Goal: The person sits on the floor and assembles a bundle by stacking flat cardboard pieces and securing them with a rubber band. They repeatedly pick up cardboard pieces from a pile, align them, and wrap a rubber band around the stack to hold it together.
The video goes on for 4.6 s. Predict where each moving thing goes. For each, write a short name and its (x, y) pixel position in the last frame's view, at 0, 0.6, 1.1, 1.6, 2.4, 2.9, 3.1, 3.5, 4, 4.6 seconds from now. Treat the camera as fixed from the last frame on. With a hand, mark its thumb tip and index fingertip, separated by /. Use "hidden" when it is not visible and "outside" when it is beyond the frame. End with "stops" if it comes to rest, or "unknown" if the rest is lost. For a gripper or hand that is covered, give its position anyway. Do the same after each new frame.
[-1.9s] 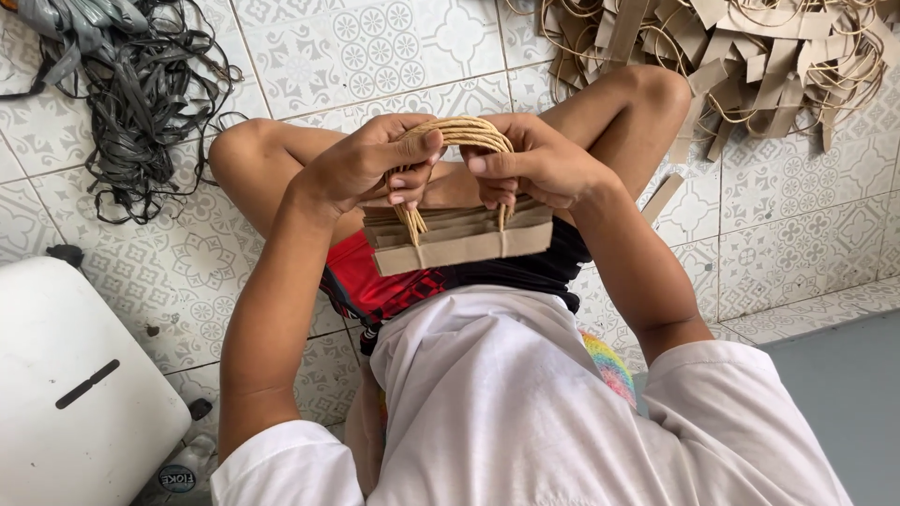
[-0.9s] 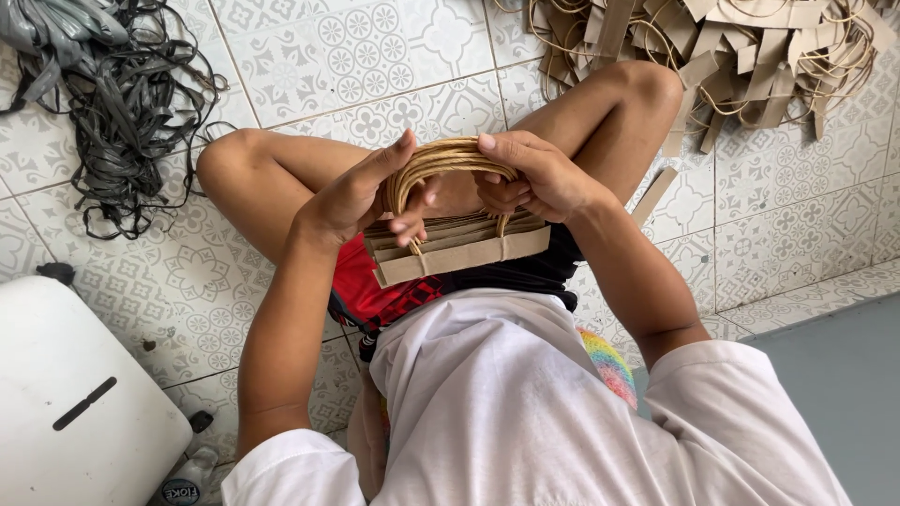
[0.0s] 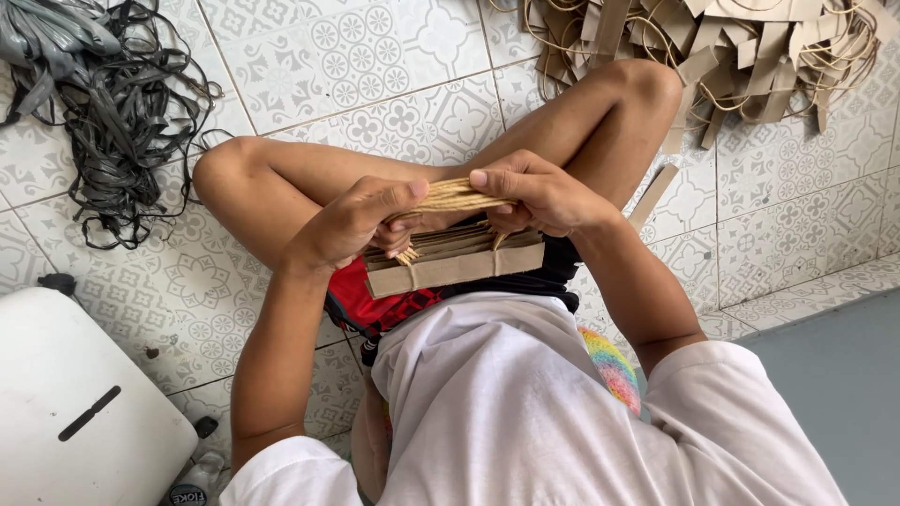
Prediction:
bundle of paper bag handles with cardboard strips: (453, 242) (460, 224) (413, 170) (376, 148) (410, 165) (404, 176) (405, 176) (421, 189) (421, 231) (422, 206)
small bunch of paper bag handles: hidden hidden hidden (553, 8) (505, 222) hidden hidden hidden hidden hidden
left hand: (423, 178)/(397, 228) (438, 166)/(408, 207) (341, 84)/(325, 144) (249, 66)/(260, 135) (340, 79)/(327, 141) (362, 84)/(354, 138) (361, 85)/(349, 142) (348, 95)/(363, 154) (392, 149)/(388, 195) (390, 139)/(377, 181)
right hand: (475, 171)/(512, 211) (478, 158)/(510, 198) (520, 35)/(534, 25) outside (532, 85)/(512, 83) (419, 109)/(430, 82) (407, 161)/(418, 46) (442, 147)/(463, 160) (464, 164)/(489, 208) (449, 124)/(452, 160)

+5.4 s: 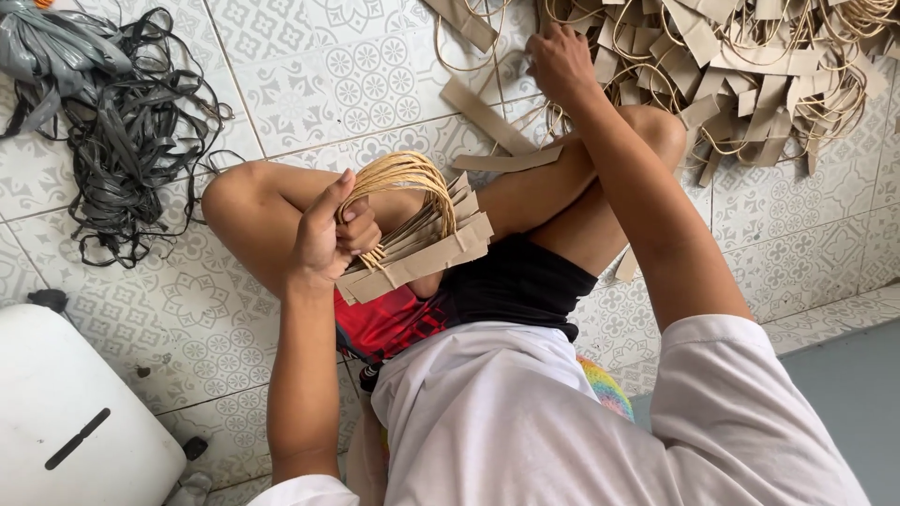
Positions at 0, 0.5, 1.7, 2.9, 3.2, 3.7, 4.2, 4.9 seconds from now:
bundle of paper bag handles with cardboard strips: (413, 235) (413, 241) (404, 246) (416, 254) (419, 254) (383, 235) (367, 216) (382, 195)
paper bag handle with cardboard strip: (488, 115) (465, 142) (479, 176) stops
small bunch of paper bag handles: hidden hidden hidden (483, 16) (485, 38) (495, 17) (559, 42) (500, 279)
paper bag handle with cardboard strip: (464, 21) (464, 21) (464, 21) (464, 21) (464, 21) (454, 33) (417, 65) (417, 65)
left hand: (348, 174)/(342, 220) (349, 184)/(342, 229) (336, 190)/(336, 233) (362, 194)/(357, 235) (365, 196)/(357, 236) (304, 183)/(303, 231) (267, 163)/(276, 213) (328, 141)/(318, 194)
right hand: (529, 62)/(532, 43) (494, 92)/(494, 86) (502, 47)/(490, 6) (492, 20)/(497, 39) (470, 107)/(469, 88) (521, 29)/(508, 39) outside/(619, 14) (494, 278)/(483, 263)

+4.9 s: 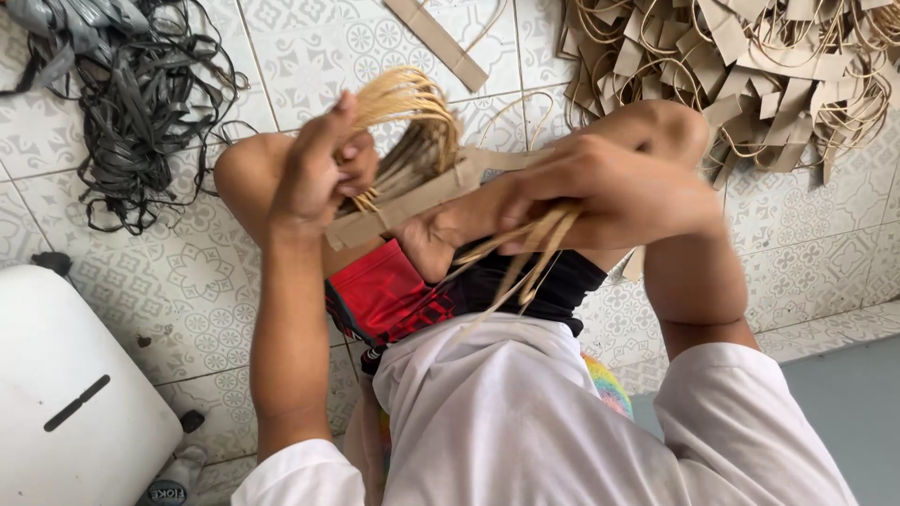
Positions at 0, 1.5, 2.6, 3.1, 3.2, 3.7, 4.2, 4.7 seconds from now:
bundle of paper bag handles with cardboard strips: (402, 166) (415, 164) (479, 175) (465, 190) (471, 191) (480, 189) (504, 166) (486, 144)
small bunch of paper bag handles: (520, 256) (462, 185) hidden hidden hidden hidden hidden hidden
left hand: (351, 105)/(337, 161) (393, 182)/(378, 161) (475, 242)/(487, 236) (500, 272)/(498, 265) (508, 280)/(500, 277) (510, 283)/(446, 269) (416, 151)/(427, 88) (387, 166)/(446, 93)
right hand: (515, 254)/(504, 239) (543, 133)/(470, 143) (563, 108)/(463, 93) (543, 92)/(457, 96) (539, 88)/(458, 93) (538, 285)/(467, 157) (542, 158)/(518, 143) (575, 71)/(593, 108)

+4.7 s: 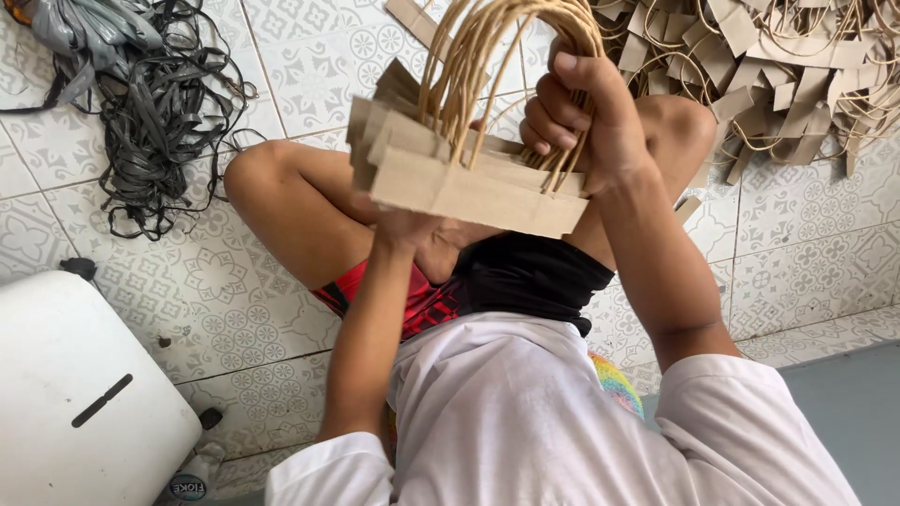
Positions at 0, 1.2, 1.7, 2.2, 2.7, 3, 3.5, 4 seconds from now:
bundle of paper bag handles with cardboard strips: (475, 141) (447, 175) (446, 174) (439, 187) (452, 215) (452, 202) (450, 186) (466, 194)
left hand: (378, 165)/(437, 91) (339, 233)/(451, 99) (393, 233)/(446, 186) (347, 188)/(440, 105) (377, 262)/(438, 177) (357, 247)/(418, 139) (383, 227)/(418, 94) (436, 264)/(434, 112)
right hand: (560, 63)/(582, 100) (547, 158)/(535, 129) (531, 152)/(530, 129) (527, 179)/(510, 100) (543, 164)/(512, 103) (546, 152)/(521, 93) (562, 109)/(550, 74) (572, 99)/(554, 71)

